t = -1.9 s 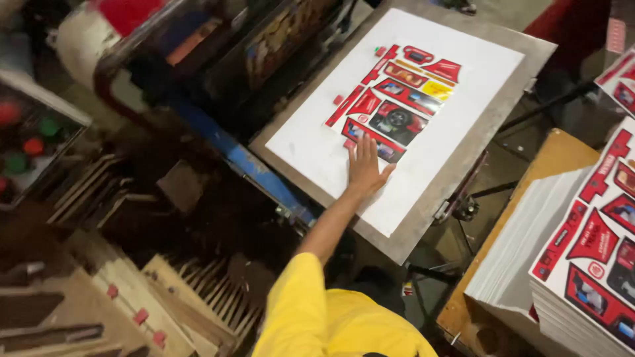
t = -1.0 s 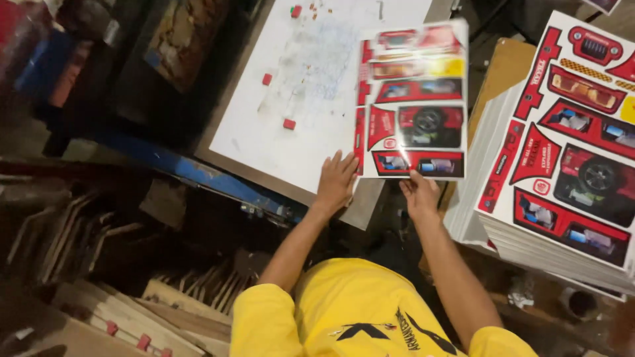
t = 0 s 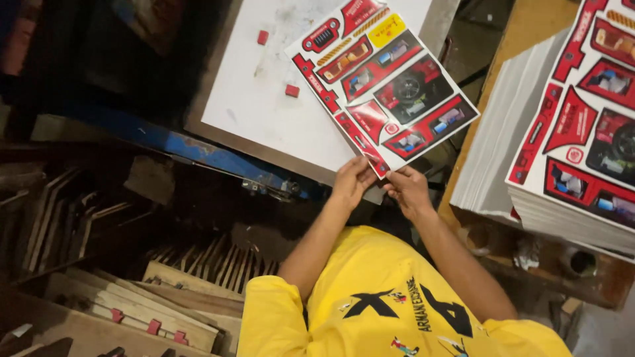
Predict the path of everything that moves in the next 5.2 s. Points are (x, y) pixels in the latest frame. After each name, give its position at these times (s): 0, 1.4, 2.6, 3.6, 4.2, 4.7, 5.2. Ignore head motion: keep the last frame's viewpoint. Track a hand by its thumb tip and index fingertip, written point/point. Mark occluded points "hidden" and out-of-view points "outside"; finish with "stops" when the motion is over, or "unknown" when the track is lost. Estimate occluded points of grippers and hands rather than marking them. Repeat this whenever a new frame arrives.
red car sticker sheet: (381, 81) (385, 93) (381, 96) (379, 105) (409, 83) (369, 99) (392, 104)
left hand: (363, 160)/(366, 159) (384, 184)/(385, 179) (381, 190)/(382, 184) (366, 214)/(365, 188) (348, 164)/(352, 159) (347, 172)/(341, 163) (341, 181)/(344, 175)
right hand: (390, 174)/(390, 172) (391, 186)/(395, 181) (442, 141)/(442, 143) (434, 162)/(444, 157) (445, 160)/(455, 154) (355, 194)/(360, 197) (353, 192)/(349, 174)

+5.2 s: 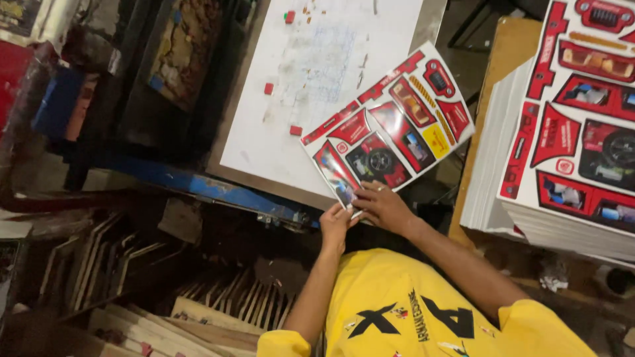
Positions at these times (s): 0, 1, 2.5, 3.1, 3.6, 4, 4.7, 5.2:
red car sticker sheet: (387, 134) (382, 127) (376, 138) (374, 137) (376, 142) (367, 142) (365, 136) (372, 141)
white sticker waste trim: hidden hidden hidden hidden (349, 202) (355, 159) (344, 150) (350, 143)
left hand: (350, 209)/(352, 203) (340, 212)/(344, 210) (347, 204)/(344, 197) (346, 209)/(342, 203) (329, 214)/(331, 213) (303, 220)/(307, 217) (314, 196)/(313, 185) (316, 163)/(311, 143)
right hand: (361, 218)/(354, 201) (346, 217)/(346, 212) (361, 198)/(357, 192) (353, 203)/(350, 205) (354, 190)/(353, 190) (368, 141)/(365, 141) (353, 135)/(352, 135) (352, 118)/(346, 116)

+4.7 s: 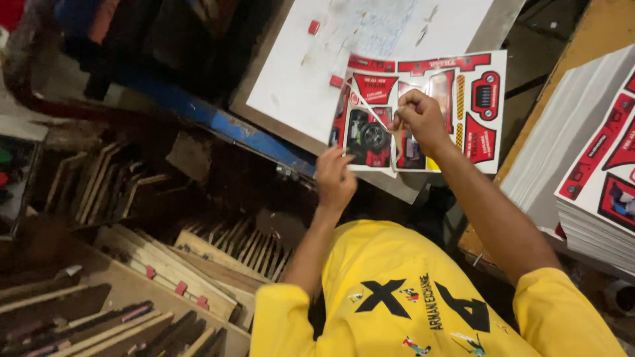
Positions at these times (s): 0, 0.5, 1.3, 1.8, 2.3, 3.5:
red car sticker sheet: (415, 114) (412, 122) (413, 114) (418, 116) (418, 115) (421, 125)
white sticker waste trim: (387, 124) (394, 119) (400, 99) (409, 90) (435, 91) (478, 81)
left hand: (343, 166)/(346, 155) (347, 133)/(347, 110) (352, 133)/(345, 116) (355, 135)/(338, 92) (355, 141)/(341, 90) (354, 146)/(361, 113)
right hand: (401, 109)/(401, 109) (403, 92)/(397, 87) (409, 54)/(401, 50) (439, 38)/(434, 27) (478, 27)/(473, 15) (556, 28)/(549, 25)

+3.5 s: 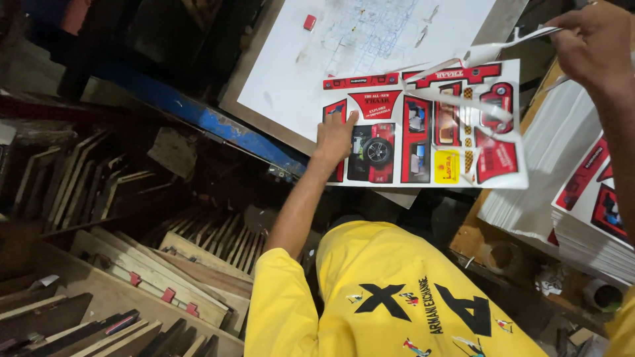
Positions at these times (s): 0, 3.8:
red car sticker sheet: (417, 127) (395, 127)
left hand: (348, 148)/(356, 113) (396, 173)/(387, 130)

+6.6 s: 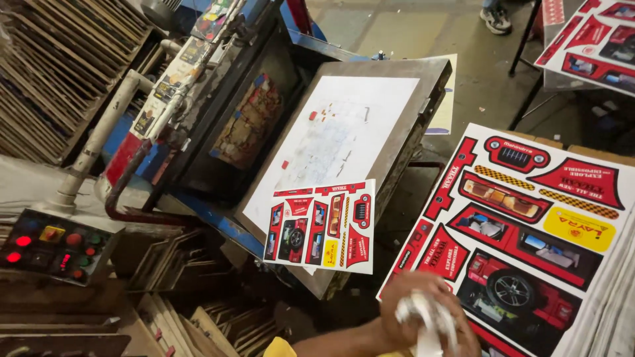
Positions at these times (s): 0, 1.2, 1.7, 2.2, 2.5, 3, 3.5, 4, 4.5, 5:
red car sticker sheet: (319, 227) (319, 227) (319, 227) (319, 227) (319, 227) (319, 227) (319, 227) (313, 225) (322, 224) (328, 204)
white sticker waste trim: (427, 317) outside (386, 355) (261, 319) (229, 302) (220, 320) (245, 314) outside hidden hidden
left hand: (448, 305)/(434, 283) (400, 293)/(457, 289) (361, 324)/(410, 315) (217, 343)/(263, 293) (227, 287)/(262, 288) (201, 329)/(249, 308) (211, 277)/(255, 245) (340, 287)/(337, 247) (342, 267)/(343, 237) (310, 250)/(313, 229)

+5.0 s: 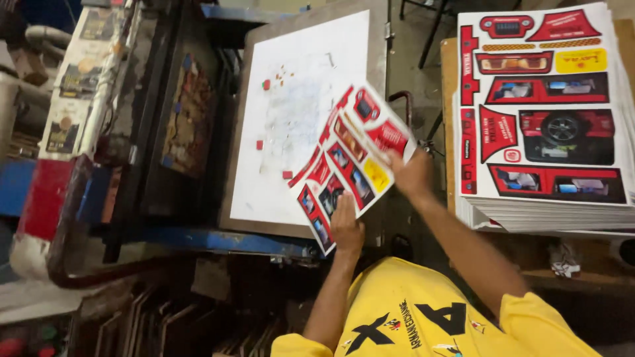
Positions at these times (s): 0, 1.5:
red car sticker sheet: (349, 167) (375, 156)
left hand: (352, 218)/(349, 194) (328, 205)/(330, 204)
right hand: (389, 153)/(392, 146) (404, 208)/(407, 200)

